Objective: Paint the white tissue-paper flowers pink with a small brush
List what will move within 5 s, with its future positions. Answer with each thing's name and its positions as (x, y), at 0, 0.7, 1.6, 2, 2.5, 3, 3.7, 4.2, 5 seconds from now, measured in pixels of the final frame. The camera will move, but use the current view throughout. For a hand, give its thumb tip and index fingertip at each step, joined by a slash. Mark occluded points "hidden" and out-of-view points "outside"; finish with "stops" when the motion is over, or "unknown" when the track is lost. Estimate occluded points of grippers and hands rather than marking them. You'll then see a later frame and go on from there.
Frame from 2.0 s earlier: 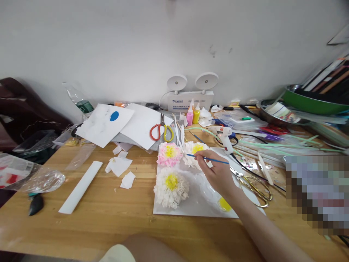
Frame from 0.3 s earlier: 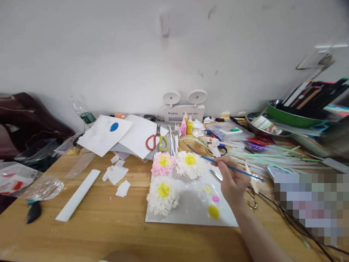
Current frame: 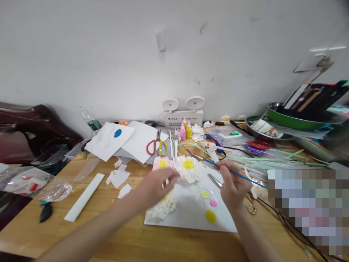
small blue paintbrush: (233, 172) (235, 169) (242, 172) (262, 228) (258, 228) (258, 227) (202, 168) (184, 159) (184, 159)
bunch of white paper sticks: (172, 146) (174, 138) (171, 142) stops
left hand: (177, 182)/(181, 184) (174, 154)/(175, 157) (163, 164)/(167, 158) (137, 215)/(139, 209) (137, 218)/(132, 203) (140, 219)/(135, 203) (147, 228)/(146, 206) (144, 226)/(145, 206) (144, 225)/(145, 206)
right hand: (222, 166)/(217, 165) (223, 164)/(219, 163) (233, 169)/(228, 168) (253, 220)/(244, 215) (248, 220)/(242, 216) (249, 219)/(243, 217) (196, 164)/(192, 166) (182, 156)/(180, 162) (181, 157)/(179, 163)

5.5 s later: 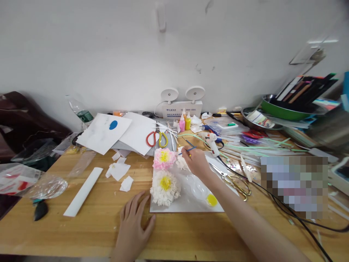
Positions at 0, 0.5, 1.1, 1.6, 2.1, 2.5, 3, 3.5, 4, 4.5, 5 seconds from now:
small blue paintbrush: (186, 151) (184, 148) (184, 145) (186, 144) (178, 142) (172, 141) (170, 142) (202, 143) (248, 185) (257, 181) (165, 138)
right hand: (183, 149)/(182, 154) (180, 146)/(177, 150) (182, 146)/(179, 148) (183, 143)/(181, 149) (174, 143)/(171, 147) (168, 143)/(165, 147) (167, 144)/(164, 147) (195, 142)/(193, 144) (240, 181)/(237, 185) (243, 176)/(239, 181) (160, 142)/(160, 145)

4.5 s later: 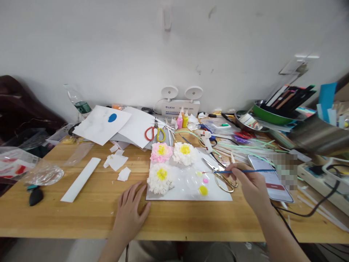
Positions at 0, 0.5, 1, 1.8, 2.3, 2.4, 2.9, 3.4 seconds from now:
small blue paintbrush: (243, 171) (164, 132) (163, 133) (200, 133) (239, 192) (236, 198) (245, 213) (307, 204)
left hand: (146, 201)/(146, 185) (144, 202)/(145, 187) (143, 202)/(145, 186) (143, 202)/(145, 187) (145, 208)/(148, 204) (157, 216)/(161, 216) (252, 208)/(237, 207) (326, 206)/(302, 199)
right hand: (232, 167)/(228, 172) (160, 135)/(159, 139) (160, 136)/(159, 140) (191, 133)/(189, 136) (236, 189)/(231, 184) (231, 197)/(226, 190) (241, 204)/(230, 193) (175, 238)/(152, 250)

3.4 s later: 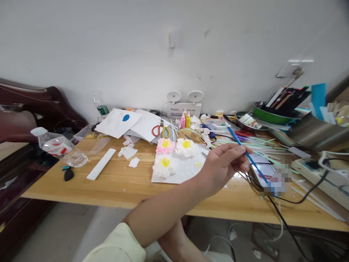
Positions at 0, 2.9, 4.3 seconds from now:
small blue paintbrush: (246, 154) (223, 187) (241, 184)
left hand: (249, 148)/(249, 155) (220, 178)/(224, 186) (178, 159)/(177, 162)
right hand: (170, 193)/(154, 200) (180, 222)/(182, 213) (247, 187)/(237, 180)

